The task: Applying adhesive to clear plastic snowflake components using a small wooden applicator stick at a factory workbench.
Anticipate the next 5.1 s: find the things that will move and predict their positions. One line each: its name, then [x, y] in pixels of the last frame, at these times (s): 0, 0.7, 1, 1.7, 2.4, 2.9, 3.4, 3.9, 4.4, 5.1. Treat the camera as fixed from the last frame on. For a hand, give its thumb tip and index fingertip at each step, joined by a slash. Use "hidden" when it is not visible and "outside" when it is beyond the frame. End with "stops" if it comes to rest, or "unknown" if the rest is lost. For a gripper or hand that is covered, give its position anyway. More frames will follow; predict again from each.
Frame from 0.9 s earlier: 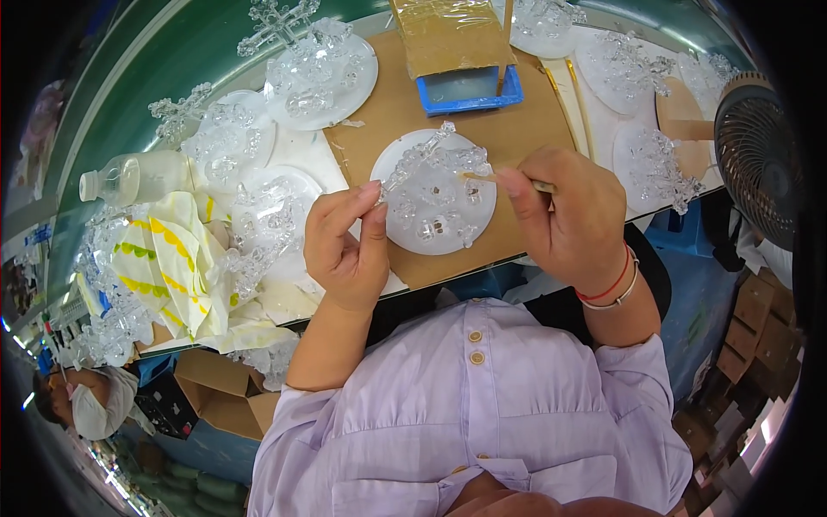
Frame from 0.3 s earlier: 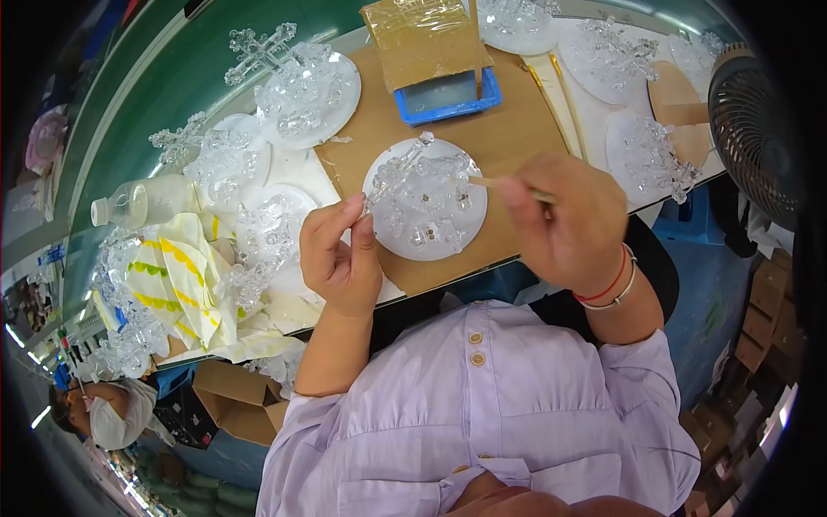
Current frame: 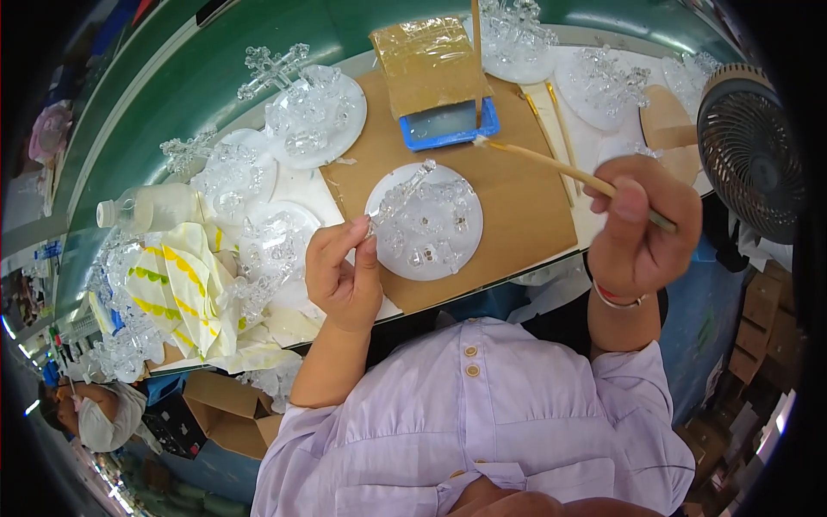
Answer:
wooden applicator stick: [576, 174] [544, 124] [575, 200] [523, 195] [530, 208] [541, 234] [533, 262] [534, 266] [535, 277] [562, 261]
clear plastic cross ornament on white round base: [421, 218] [420, 221] [419, 220] [420, 220] [420, 220] [421, 222] [420, 222] [421, 233] [431, 243] [440, 232]
left hand: [371, 236]/[360, 223] [367, 238]/[359, 224] [360, 238]/[350, 224] [357, 241]/[348, 225] [351, 235]/[342, 216] [359, 231]/[336, 211] [369, 212]/[348, 192] [368, 226]/[342, 192] [373, 223]/[368, 192] [382, 230]/[362, 196]
right hand: [630, 188]/[624, 177] [583, 119]/[586, 116] [640, 206]/[632, 202] [535, 188]/[544, 185] [546, 204]/[553, 201] [557, 228]/[561, 226] [544, 259]/[553, 258] [549, 259]/[556, 260] [551, 268]/[556, 267] [569, 253]/[575, 255]

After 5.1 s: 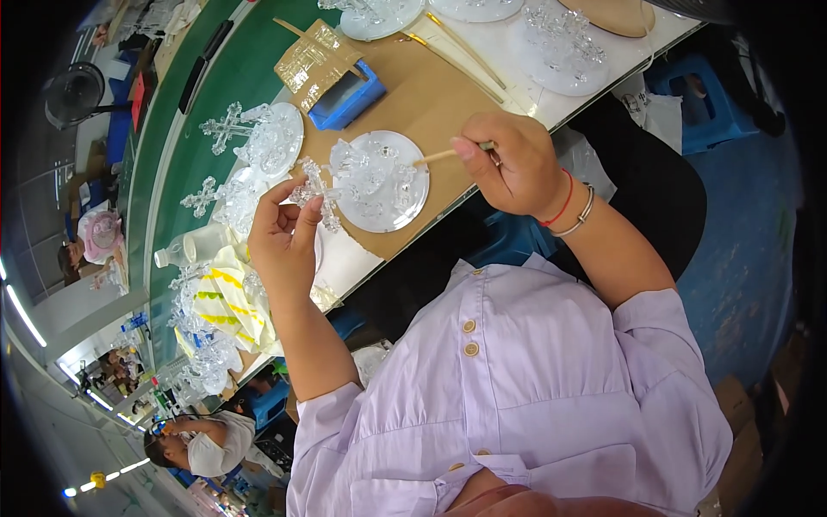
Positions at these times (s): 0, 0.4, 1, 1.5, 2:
wooden applicator stick: [454, 153] [457, 159] [454, 146] [464, 173] [463, 176]
left hand: [318, 197]/[300, 180] [332, 207]/[309, 196] [341, 214]/[311, 194] [349, 217]/[322, 202] [366, 223]/[337, 214]
right hand: [457, 142]/[468, 140] [462, 149]/[473, 147] [461, 132]/[470, 128] [476, 160]/[485, 161] [473, 165]/[482, 166]

